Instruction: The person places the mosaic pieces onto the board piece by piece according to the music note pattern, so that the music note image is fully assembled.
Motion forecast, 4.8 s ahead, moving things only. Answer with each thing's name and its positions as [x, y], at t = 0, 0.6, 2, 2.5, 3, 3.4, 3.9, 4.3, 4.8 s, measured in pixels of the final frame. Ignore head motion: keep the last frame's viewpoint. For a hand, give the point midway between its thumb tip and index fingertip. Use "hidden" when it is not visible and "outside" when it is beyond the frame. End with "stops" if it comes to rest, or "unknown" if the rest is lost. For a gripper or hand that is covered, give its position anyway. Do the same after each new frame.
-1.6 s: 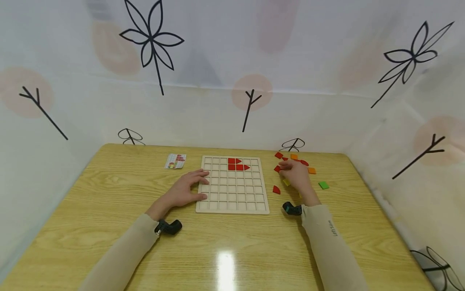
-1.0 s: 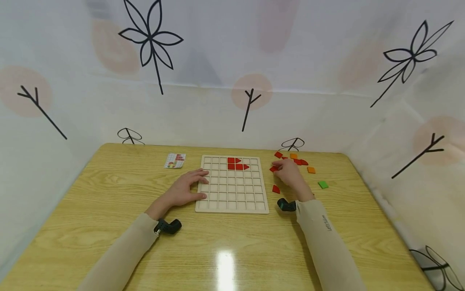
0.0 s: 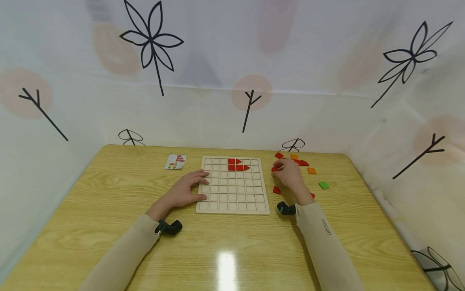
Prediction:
red square tile: [275, 169] [261, 168] [234, 173] stops
red square tile: [279, 155] [279, 155] [279, 155] [279, 155] [279, 155] [279, 155] [279, 155] [277, 154] [271, 162]
right hand: [280, 170] [268, 169] [240, 174] [239, 175] [239, 175] [241, 173] [263, 162] [280, 156] [278, 161]

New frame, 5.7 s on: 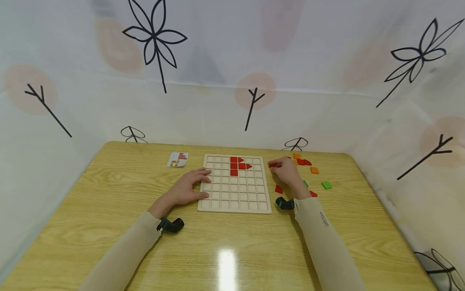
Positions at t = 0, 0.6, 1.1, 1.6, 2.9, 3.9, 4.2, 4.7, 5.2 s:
red square tile: [272, 165] [267, 165] [250, 170] [243, 172] stops
right hand: [277, 166] [270, 166] [255, 172] [248, 174] [249, 174] [278, 164] [302, 163] [310, 168] [308, 171]

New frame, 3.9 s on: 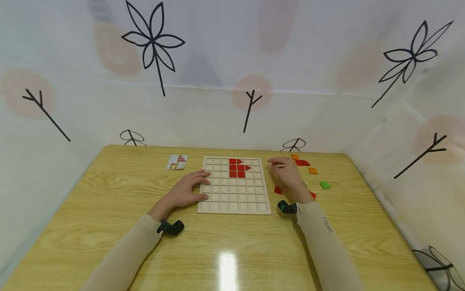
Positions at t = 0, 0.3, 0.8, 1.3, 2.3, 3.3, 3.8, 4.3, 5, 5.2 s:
red square tile: [299, 162] [299, 163] [299, 169] [298, 172] [291, 172] [257, 174] [254, 175] [249, 175] stops
right hand: [276, 164] [300, 163] [307, 168] [306, 171] [297, 173] [263, 174] [259, 176] stops

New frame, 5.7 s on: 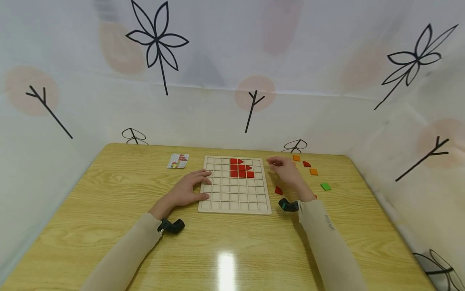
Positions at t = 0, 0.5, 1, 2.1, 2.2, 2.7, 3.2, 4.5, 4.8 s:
red triangle tile: [287, 160] [286, 160] [279, 164] [274, 171] [274, 171] [273, 172] [274, 172] [259, 174] [259, 174]
right hand: [275, 164] [294, 157] [288, 161] [276, 173] [277, 173] [277, 175] [279, 174] [266, 174] [266, 175]

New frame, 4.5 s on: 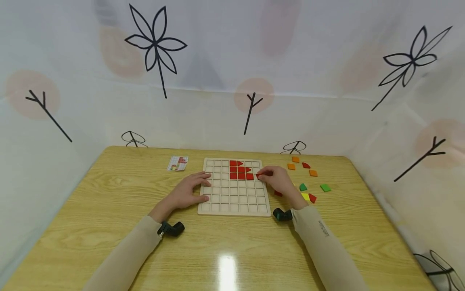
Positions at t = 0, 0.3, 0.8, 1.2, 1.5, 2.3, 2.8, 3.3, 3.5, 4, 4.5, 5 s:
orange square tile: [291, 167] [291, 167] [291, 167] [291, 167] [291, 167] [291, 167] [290, 168] [289, 172] [288, 172] [287, 174] [282, 171] [269, 172]
right hand: [265, 176] [265, 176] [263, 177] [263, 177] [266, 175] [297, 166] [298, 170] [296, 172] [294, 173] [292, 173] [287, 171] [273, 173]

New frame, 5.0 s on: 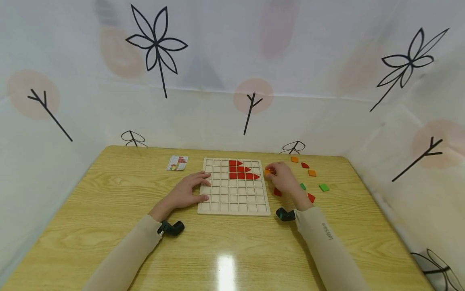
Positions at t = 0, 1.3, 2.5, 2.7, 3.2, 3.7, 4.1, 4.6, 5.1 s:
orange square tile: [268, 171] [236, 182] stops
right hand: [272, 173] [240, 184] [240, 182] [247, 180] [286, 174] [323, 180] [327, 182] stops

